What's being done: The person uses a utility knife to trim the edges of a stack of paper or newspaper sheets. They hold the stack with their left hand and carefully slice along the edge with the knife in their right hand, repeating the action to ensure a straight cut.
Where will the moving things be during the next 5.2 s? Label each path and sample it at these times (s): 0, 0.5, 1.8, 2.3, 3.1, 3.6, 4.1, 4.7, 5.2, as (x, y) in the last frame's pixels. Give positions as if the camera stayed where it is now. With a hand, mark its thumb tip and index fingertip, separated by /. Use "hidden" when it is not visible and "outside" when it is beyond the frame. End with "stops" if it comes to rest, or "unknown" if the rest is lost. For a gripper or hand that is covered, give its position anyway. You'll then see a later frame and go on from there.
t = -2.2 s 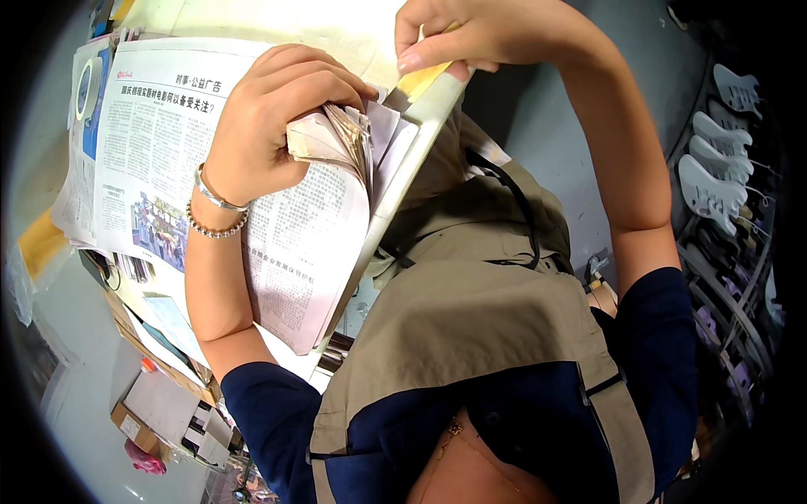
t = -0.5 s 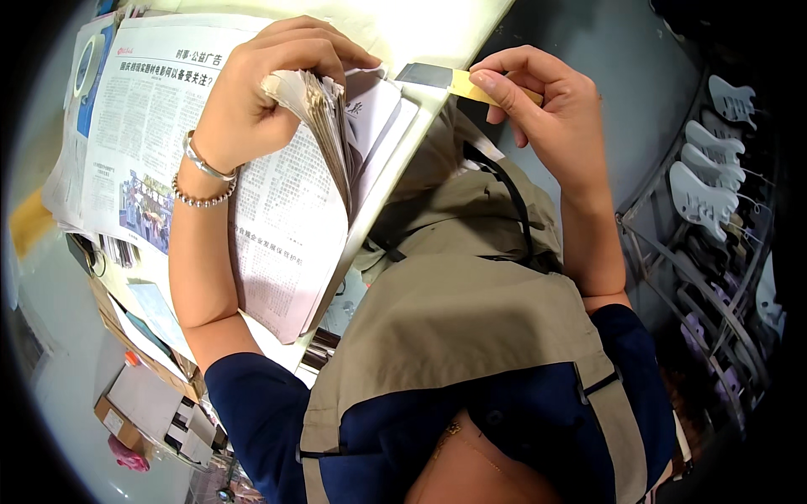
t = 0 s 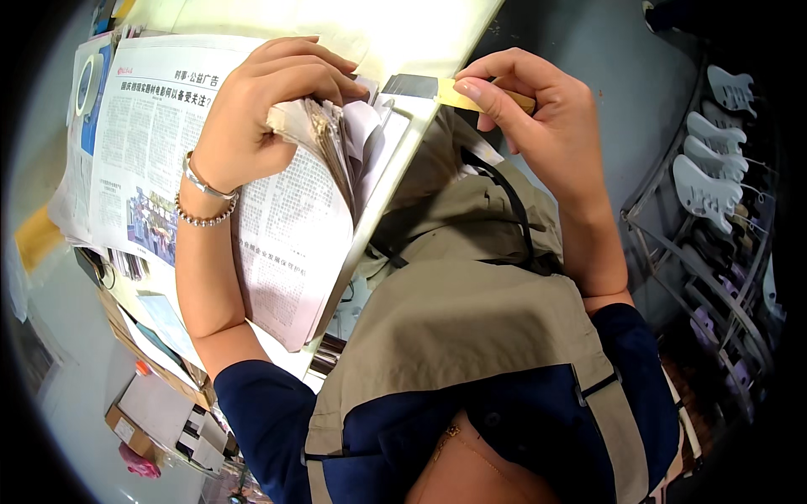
yellow-handled utility knife: (456, 94) (450, 97) (444, 82) (432, 80) (431, 83) (431, 83) (428, 83) (426, 82) (421, 57)
stack of newspaper sheets: (262, 193) (258, 197) (253, 192) (251, 177) stops
left hand: (334, 162)/(315, 115) (293, 135)/(319, 108) (304, 141)/(301, 121) (317, 148)/(301, 127) (319, 147)/(303, 127) (319, 146)/(305, 127) (319, 150)/(305, 128) (320, 149)/(307, 127) (331, 146)/(317, 121)
right hand: (461, 84)/(463, 83) (453, 87)/(456, 88) (449, 71)/(447, 71) (444, 70)/(443, 67) (445, 77)/(442, 71) (444, 78)/(442, 69) (443, 78)/(440, 69) (440, 76)/(440, 68) (416, 38)/(424, 39)

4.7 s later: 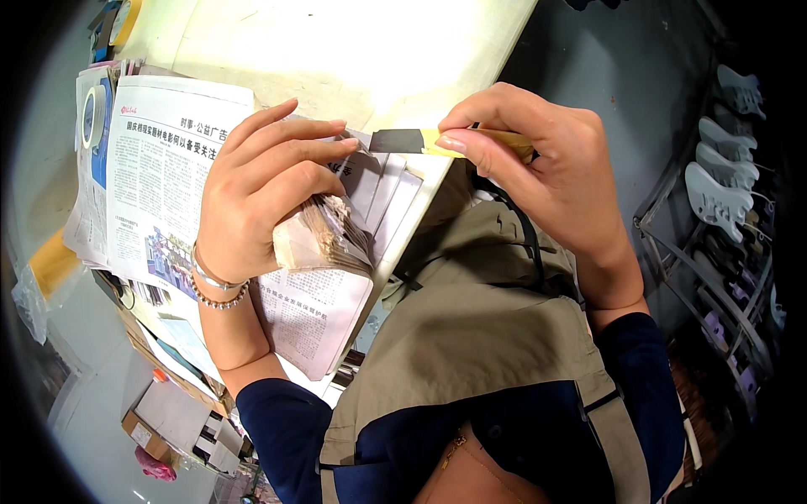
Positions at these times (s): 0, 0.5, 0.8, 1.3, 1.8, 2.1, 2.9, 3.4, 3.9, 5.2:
yellow-handled utility knife: (440, 142) (434, 115) (424, 90) (400, 109) (436, 109) (413, 122) (362, 274) (357, 356) (466, 121) (451, 143)
stack of newspaper sheets: (270, 234) (273, 236) (273, 237) (273, 239) (271, 249) (278, 251) (260, 269) (252, 272) (275, 245) (271, 233)
left hand: (336, 207)/(322, 187) (347, 203)/(332, 180) (350, 199)/(338, 173) (348, 193)/(338, 166) (348, 195)/(345, 165) (338, 197)/(344, 160) (276, 132)/(287, 136) (285, 132)/(283, 138) (352, 197)/(328, 159) (335, 192)/(315, 177)
right hand: (454, 135)/(454, 126) (429, 94)/(437, 91) (397, 76)/(422, 76) (380, 102)/(397, 101) (417, 97)/(429, 102) (396, 111)/(404, 108) (353, 271)/(363, 261) (357, 354)/(362, 344) (470, 112)/(467, 108) (459, 135)/(457, 132)

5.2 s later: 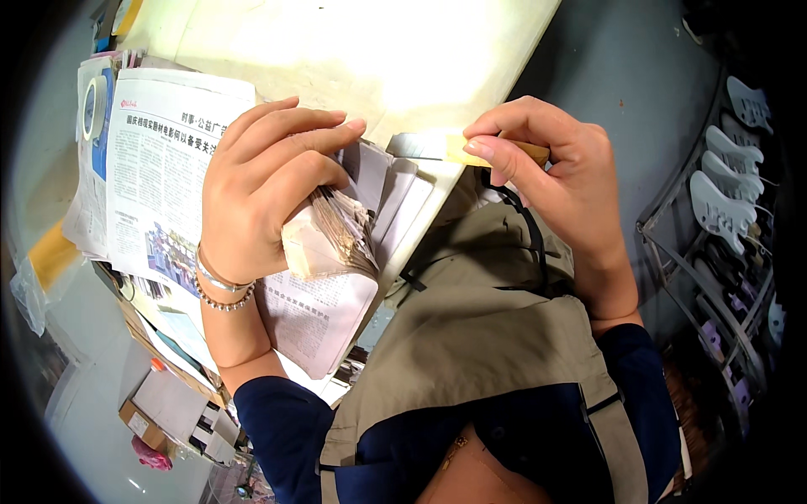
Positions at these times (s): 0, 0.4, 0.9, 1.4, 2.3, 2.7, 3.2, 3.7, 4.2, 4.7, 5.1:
yellow-handled utility knife: (464, 150) (463, 151) (462, 150) (461, 152) (458, 155) (465, 140) (447, 147) (437, 144) stops

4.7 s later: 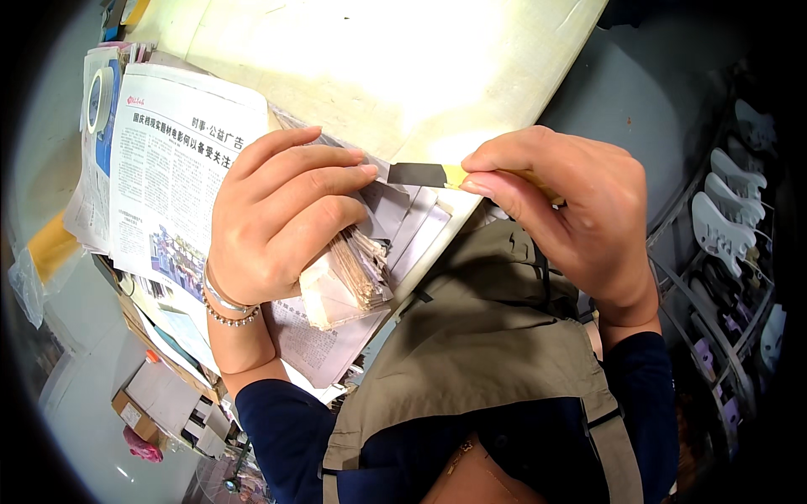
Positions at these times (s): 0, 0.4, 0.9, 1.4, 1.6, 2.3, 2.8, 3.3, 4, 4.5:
yellow-handled utility knife: (462, 176) (460, 176) (459, 177) (457, 167) (457, 161) (460, 163) (461, 160) (458, 160) (471, 149) (430, 147)
left hand: (351, 217)/(345, 207) (357, 216)/(347, 210) (351, 217)/(345, 207) (361, 221)/(350, 203) (363, 219)/(350, 202) (366, 219)/(351, 205) (366, 219)/(354, 204) (368, 218)/(352, 206) (373, 222)/(362, 200) (376, 224)/(366, 191)

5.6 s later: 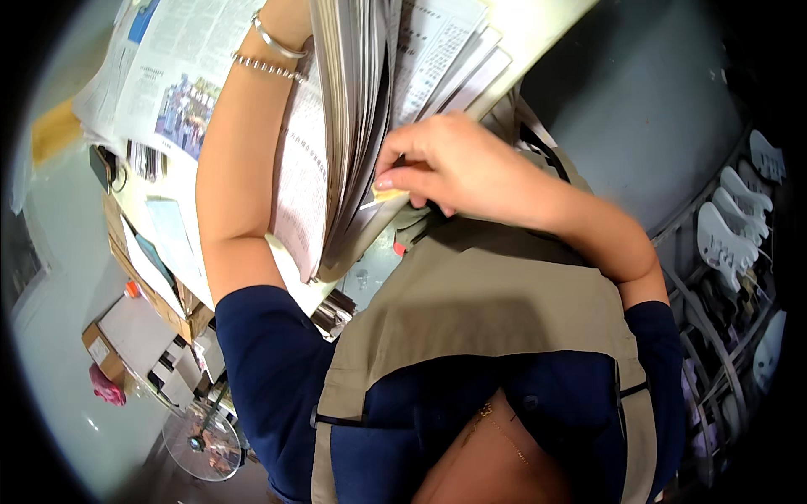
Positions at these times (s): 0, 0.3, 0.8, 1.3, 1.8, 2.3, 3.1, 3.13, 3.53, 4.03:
yellow-handled utility knife: (388, 194) (356, 260) (567, 79) (541, 44) (545, 43) (543, 41) (526, 16) (519, 13) (503, 25) (437, 129)
stack of newspaper sheets: (298, 103) (292, 103) (339, 67) (350, 42) (350, 45) (350, 42) (348, 49) (346, 52) (342, 62) (323, 88)
left hand: outside outside (443, 55)/(419, 21) (435, 47)/(425, 20) (423, 46)/(408, 23) (423, 45)/(409, 23) (429, 49)/(423, 21) (431, 51)/(425, 20) (434, 56)/(431, 19) outside
right hand: (384, 183)/(390, 183) (350, 271)/(357, 262) (578, 66)/(569, 69) (548, 35)/(544, 40) (553, 36)/(548, 38) (554, 35)/(550, 37) outside/(524, 6) outside/(518, 5) (488, 9)/(500, 22) (432, 117)/(441, 122)

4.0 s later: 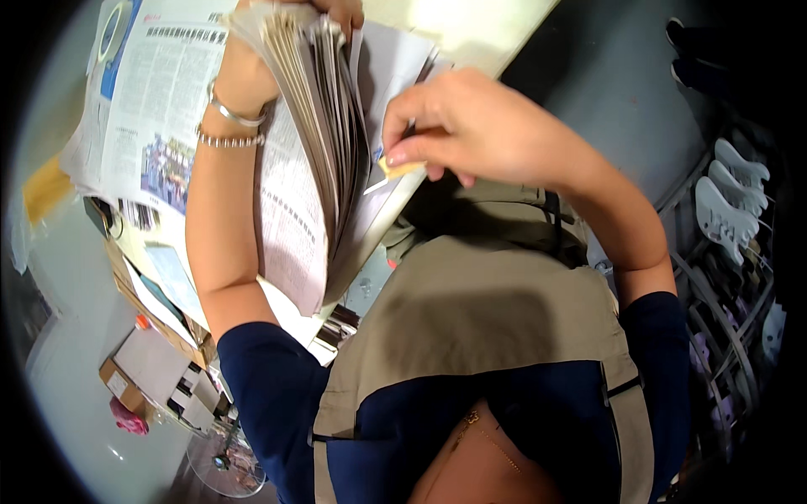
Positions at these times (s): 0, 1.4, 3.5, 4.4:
yellow-handled utility knife: (400, 168) (492, 57) (490, 22) (488, 19)
stack of newspaper sheets: (280, 151) (289, 107) hidden hidden
left hand: (329, 26)/(322, 43) (376, 79)/(343, 60) unknown
right hand: (393, 157)/(404, 158) (502, 51)/(498, 49) (488, 3)/(493, 7) (478, 0)/(494, 7)

